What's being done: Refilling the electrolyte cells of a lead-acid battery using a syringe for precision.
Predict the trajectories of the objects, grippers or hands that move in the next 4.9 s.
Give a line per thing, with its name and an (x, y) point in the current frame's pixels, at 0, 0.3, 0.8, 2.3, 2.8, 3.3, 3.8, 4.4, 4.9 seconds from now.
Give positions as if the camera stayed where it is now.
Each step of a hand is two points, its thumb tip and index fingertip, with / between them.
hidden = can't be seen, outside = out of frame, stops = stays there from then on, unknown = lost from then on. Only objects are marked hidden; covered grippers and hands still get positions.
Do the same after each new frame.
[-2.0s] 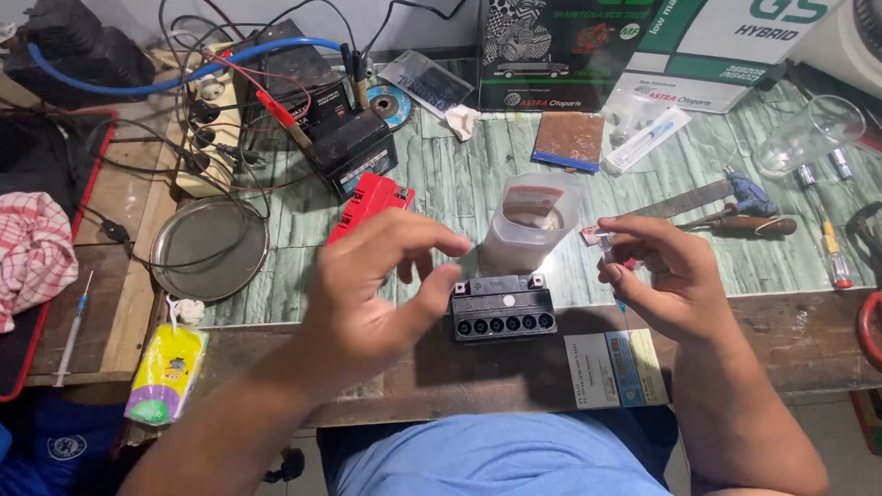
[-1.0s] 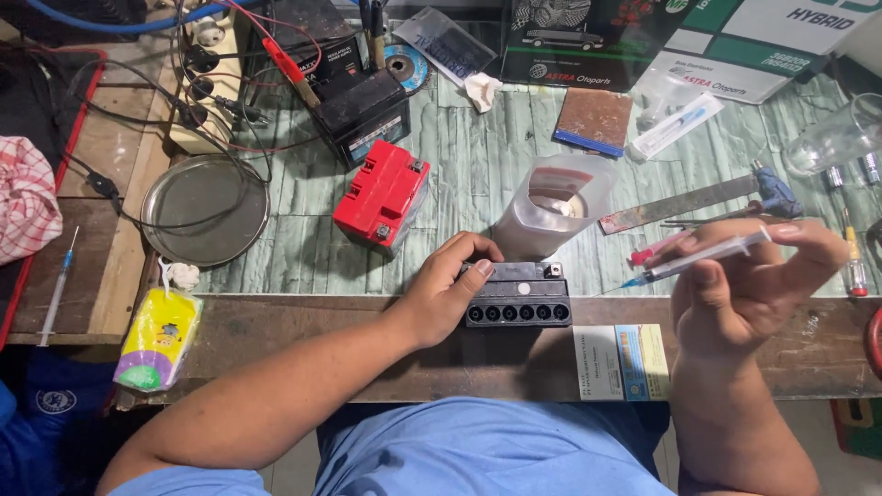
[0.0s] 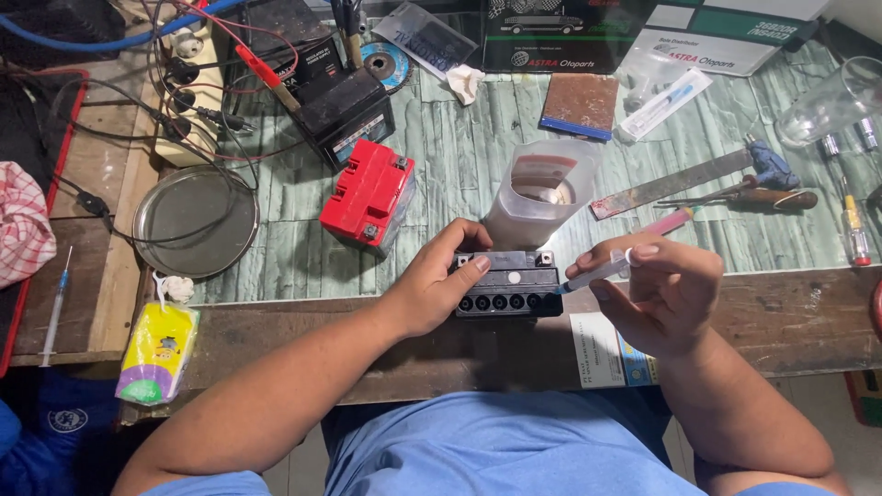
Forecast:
clear syringe with blue needle hub: (599, 271) (566, 285) (553, 291) (563, 287) (566, 293) (562, 286) stops
left hand: (484, 260)/(488, 248) (503, 317)/(490, 293) (567, 315)/(544, 278) (562, 304)/(566, 293) stops
right hand: (596, 286)/(644, 262) (561, 303)/(586, 272) (566, 303)/(566, 284) (568, 298)/(548, 288) (569, 305)/(547, 288) (588, 295)/(557, 276) (598, 288)/(572, 277) (606, 290)/(574, 271) (617, 287)/(577, 267)

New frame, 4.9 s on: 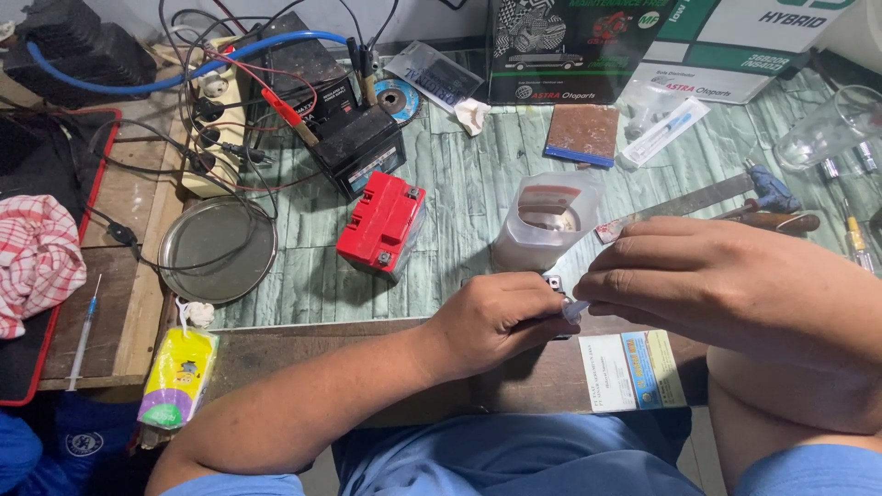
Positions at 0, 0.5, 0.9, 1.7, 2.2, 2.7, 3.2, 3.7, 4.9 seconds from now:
clear syringe with blue needle hub: (573, 310) (575, 310) (574, 309) (575, 303) (573, 293) (554, 266) (642, 117) (600, 126) (580, 159)
left hand: (566, 330)/(570, 313) (567, 329)/(572, 316) (566, 330)/(571, 317) (571, 326)/(564, 307) (563, 313)/(560, 298) (553, 301)/(546, 288) (502, 281)/(482, 271) (514, 286)/(496, 278) (529, 298)/(516, 293)
right hand: (621, 314)/(581, 294) (610, 317)/(589, 300) (617, 319)/(585, 292) (614, 308)/(584, 291) (613, 292)/(582, 274) (564, 288)/(534, 236) (639, 124)/(733, 63) (600, 130)/(650, 84) (583, 155)/(610, 131)

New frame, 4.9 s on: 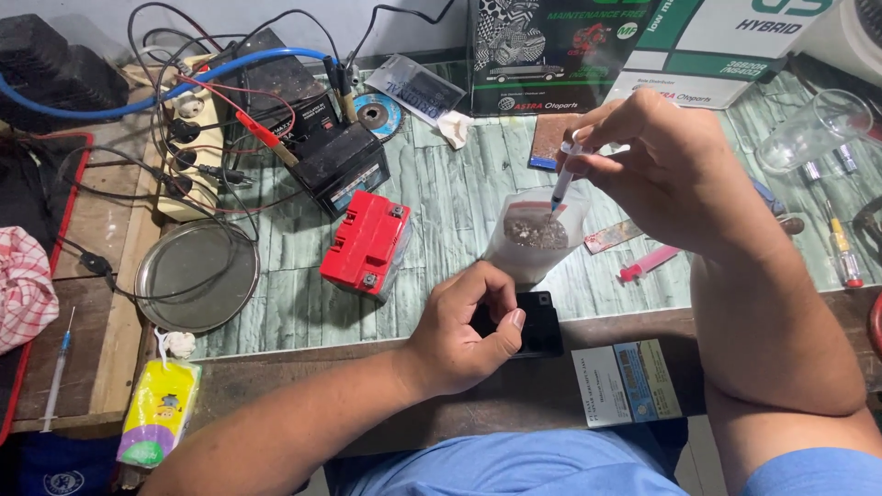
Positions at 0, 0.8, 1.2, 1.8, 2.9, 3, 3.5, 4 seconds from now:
clear syringe with blue needle hub: (566, 175) (607, 314) (580, 324) (588, 325) (537, 321) (536, 326) (536, 322) (536, 318)
left hand: (520, 317)/(508, 312) (508, 302)/(537, 295) (524, 298)/(544, 291) (513, 297)/(541, 286) (525, 314)/(535, 296) (534, 328)/(537, 296) (549, 339)/(527, 337) (551, 337)/(533, 333)
right hand: (570, 170)/(596, 147) (622, 314)/(645, 289) (596, 327)/(609, 308) (607, 328)/(625, 307) (556, 338)/(542, 323) (551, 335)/(543, 318) (552, 335)/(518, 329) (569, 324)/(524, 323)

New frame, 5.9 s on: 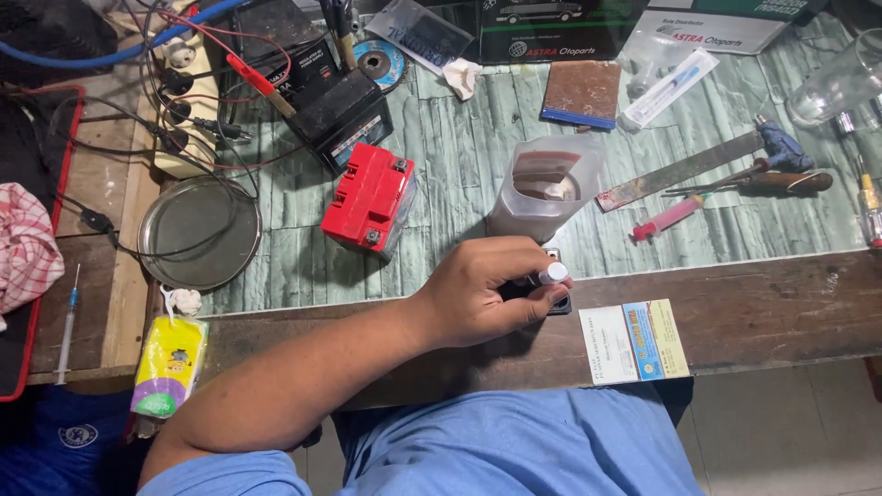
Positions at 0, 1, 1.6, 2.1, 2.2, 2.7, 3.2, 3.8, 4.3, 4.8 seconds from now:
left hand: (561, 291)/(557, 289) (558, 291)/(557, 287) (558, 290)/(556, 286) (560, 288)/(556, 286) (560, 286)/(556, 285) (561, 290)/(528, 297) (559, 305)/(545, 295) (559, 306)/(560, 290) (558, 314)/(559, 300) (555, 307)/(563, 293)
right hand: (793, 158)/(770, 93) (802, 190)/(767, 147) (790, 188)/(754, 159) unknown

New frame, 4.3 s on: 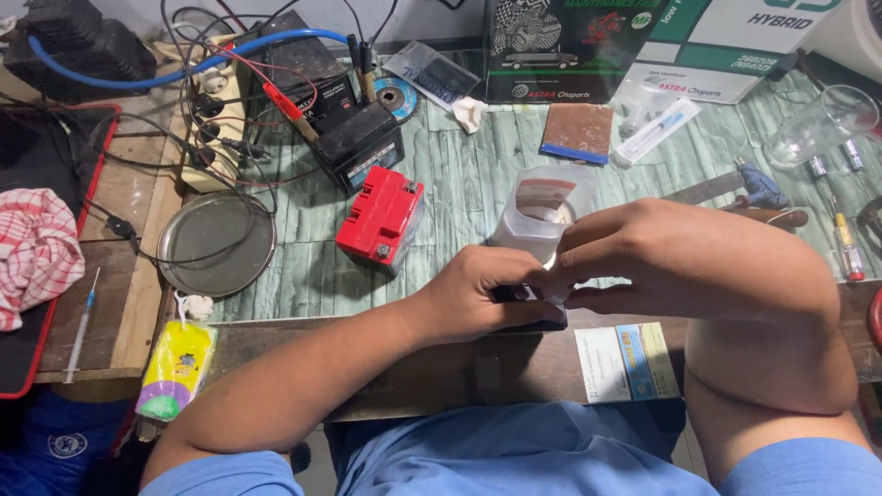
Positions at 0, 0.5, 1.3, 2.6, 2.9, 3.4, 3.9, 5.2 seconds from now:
clear syringe with blue needle hub: (554, 293) (556, 293) (557, 291) (559, 290) (557, 296) (550, 300) (599, 274) (603, 152)
left hand: (558, 318)/(559, 305) (555, 312)/(562, 300) (555, 311)/(562, 291) (555, 311)/(561, 290) (555, 325)/(559, 287) (512, 302)/(518, 257) (510, 295)/(504, 264) (513, 277)/(493, 274)
right hand: (572, 300)/(548, 301) (568, 304)/(547, 291) (582, 297)/(560, 283) (594, 291)/(571, 282) (586, 302)/(564, 285) (561, 296)/(556, 309) (633, 250)/(594, 267) (638, 111)/(658, 99)

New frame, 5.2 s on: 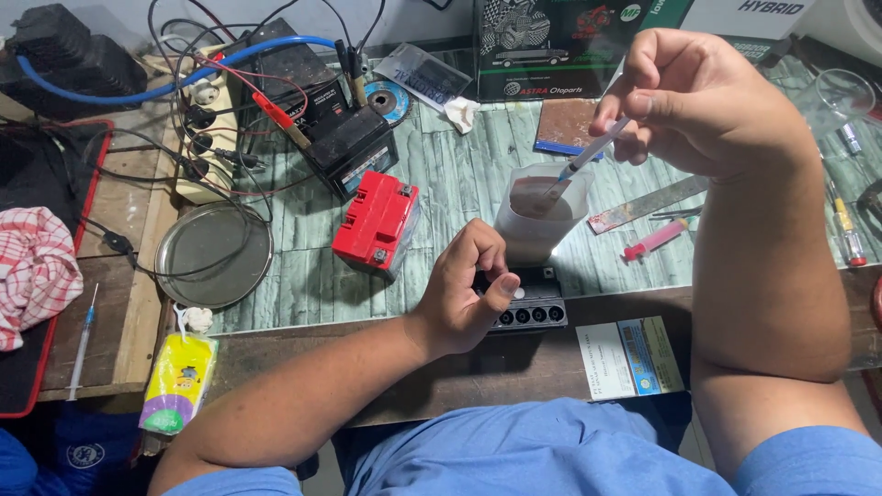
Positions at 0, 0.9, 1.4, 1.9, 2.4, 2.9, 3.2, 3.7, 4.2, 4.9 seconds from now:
clear syringe with blue needle hub: (595, 146) (604, 166) (588, 163) (646, 160) (601, 277) (572, 301) (568, 295) (554, 295) stops
left hand: (509, 275)/(489, 273) (511, 258)/(503, 260) (513, 261)/(503, 263) (515, 261)/(506, 260) (518, 262)/(509, 262) (524, 271)/(517, 267) (526, 272)/(519, 268) (530, 271)/(521, 269) (529, 274)/(536, 279) (556, 322)/(548, 297)
right hand: (628, 103)/(648, 90) (660, 145)/(638, 152) (619, 143)/(610, 130) (704, 183)/(694, 157) (647, 286)/(632, 276) (608, 310)/(584, 308) (581, 305)/(566, 301) (568, 299)/(560, 301) (569, 307)/(561, 295) (563, 312)/(557, 299)

